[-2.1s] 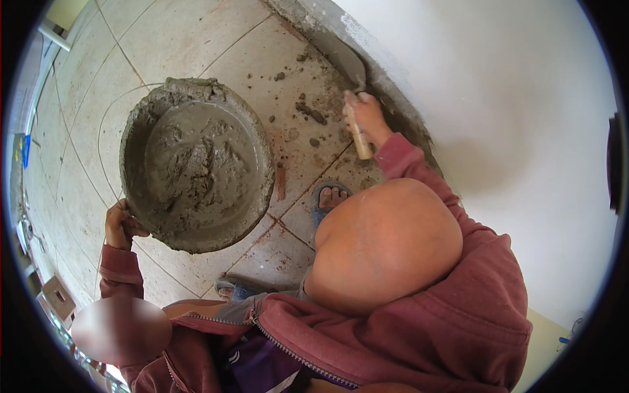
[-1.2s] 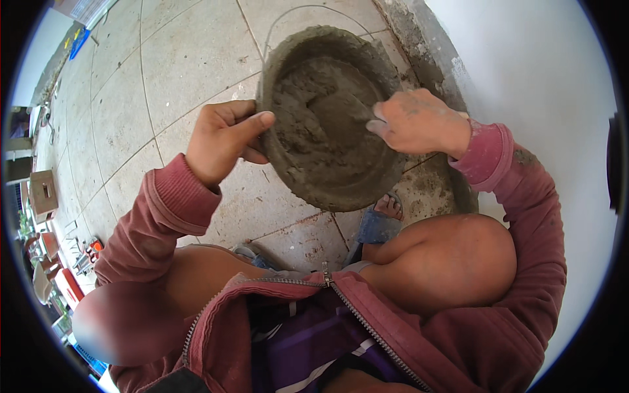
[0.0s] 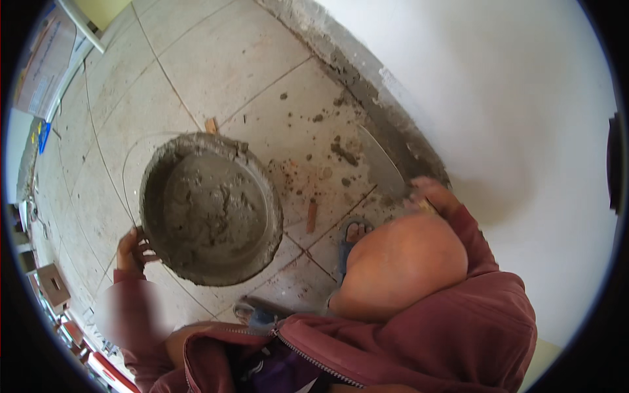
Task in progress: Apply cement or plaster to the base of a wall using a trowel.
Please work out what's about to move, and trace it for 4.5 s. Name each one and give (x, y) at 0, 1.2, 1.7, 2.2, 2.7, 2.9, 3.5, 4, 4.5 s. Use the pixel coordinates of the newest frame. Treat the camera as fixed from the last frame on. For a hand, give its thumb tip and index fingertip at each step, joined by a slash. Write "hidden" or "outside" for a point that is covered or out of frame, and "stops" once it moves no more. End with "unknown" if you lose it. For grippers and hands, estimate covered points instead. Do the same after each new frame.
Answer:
cement-coated bucket with wire handle: (211, 208) (225, 202) (214, 207) (228, 209) (235, 205) (223, 205) (213, 209) stops
metal trowel with wooden handle: (395, 181) (281, 203) (380, 154) (271, 158) (281, 199) (283, 201) (365, 156) (353, 110) (368, 105)
left hand: (130, 225)/(146, 227) (145, 214)/(156, 224) (134, 217)/(151, 228) (150, 207)/(171, 212) (156, 207)/(177, 212) (139, 217)/(156, 219) (137, 217)/(153, 222) (139, 218)/(153, 226) (139, 219)/(154, 229)
right hand: (410, 182)/(409, 187) (306, 207)/(314, 189) (381, 152)/(380, 159) (297, 158)/(301, 149) (304, 198)/(316, 185) (310, 202)/(315, 187) (379, 167)/(381, 176) (345, 133)/(352, 125) (358, 122)/(364, 126)

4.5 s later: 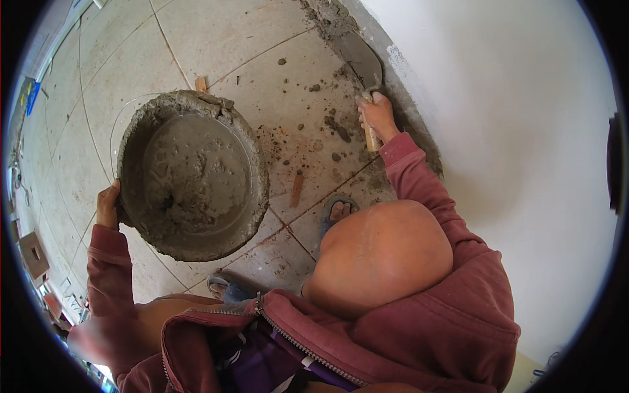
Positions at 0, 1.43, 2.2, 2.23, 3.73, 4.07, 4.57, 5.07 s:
metal trowel with wooden handle: (370, 84) (408, 130) (379, 110) (380, 114) (333, 54) (350, 50) (337, 58) (336, 58)
right hand: (356, 99)/(362, 105) (386, 149)/(391, 156) (363, 133)/(371, 127) (365, 139)/(374, 132) (326, 75)/(335, 72) (339, 62)/(342, 66) (325, 76)/(333, 79) (321, 77)/(329, 74)

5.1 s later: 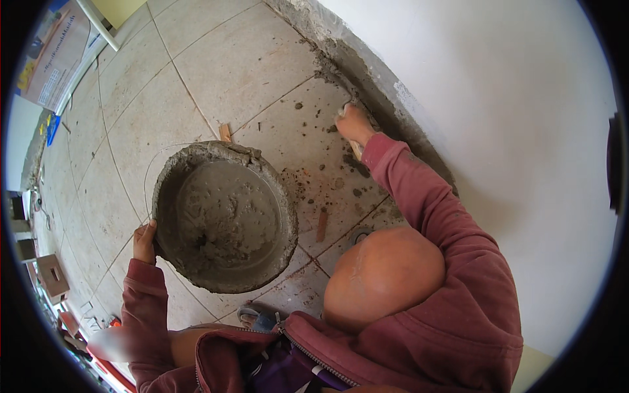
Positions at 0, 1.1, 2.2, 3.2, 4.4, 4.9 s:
metal trowel with wooden handle: (348, 96) (328, 117) (347, 82) (371, 85) (369, 119) (375, 127)
right hand: (336, 117)/(343, 112) (334, 136)/(340, 129) (341, 94)/(342, 98) (358, 103)/(365, 104) (363, 138)/(373, 133) (372, 153)/(379, 145)

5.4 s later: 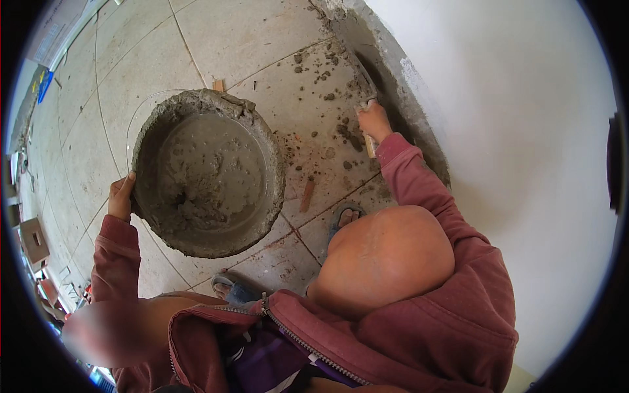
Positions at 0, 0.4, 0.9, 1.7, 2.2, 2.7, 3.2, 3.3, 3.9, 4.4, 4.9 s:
metal trowel with wooden handle: (370, 89) (370, 95) (347, 85) (357, 72) (364, 92) (385, 106) (387, 99) (383, 91) (403, 104) (401, 124) (400, 128)
right hand: (357, 109)/(362, 107) (357, 113)/(364, 113) (338, 106)/(348, 101) (341, 92)/(349, 93) (357, 110)/(365, 107) (374, 124)/(384, 126) (375, 115)/(385, 124) (373, 106)/(382, 112) (396, 121)/(401, 132) (393, 142)/(398, 150) (390, 140)/(394, 148)

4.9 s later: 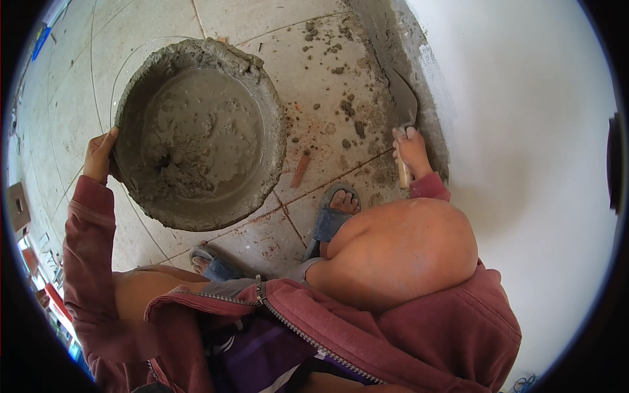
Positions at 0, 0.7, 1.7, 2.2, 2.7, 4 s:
metal trowel with wooden handle: (405, 113) (416, 109) (395, 84) (384, 60) (389, 39) (387, 50)
right hand: (394, 124)/(396, 133) (398, 129)/(398, 138) (383, 102)/(388, 108) (375, 71)/(378, 78) (380, 51)/(383, 62) (380, 65)/(384, 71)

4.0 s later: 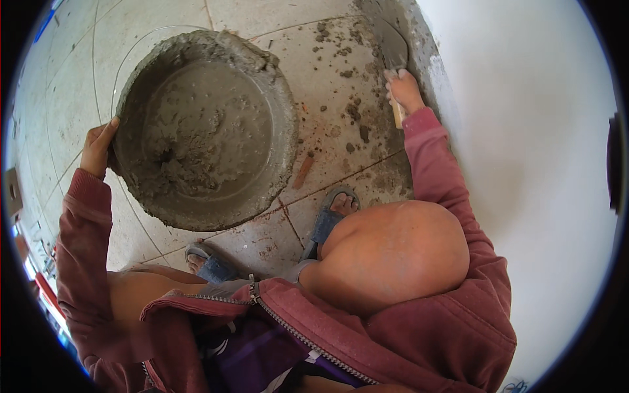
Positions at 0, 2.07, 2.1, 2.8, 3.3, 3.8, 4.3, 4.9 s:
cement-coated bucket with wire handle: (205, 131) (194, 131) stops
metal trowel with wooden handle: (395, 59) (416, 129) (416, 130) (394, 81) (356, 66) (349, 123) (359, 149) (377, 63)
right hand: (387, 73)/(389, 79) (399, 142)/(400, 147) (400, 147)/(402, 152) (383, 100)/(391, 102) (350, 81)/(356, 82) (354, 138)/(361, 138) (351, 175)/(353, 178) (366, 76)/(370, 80)

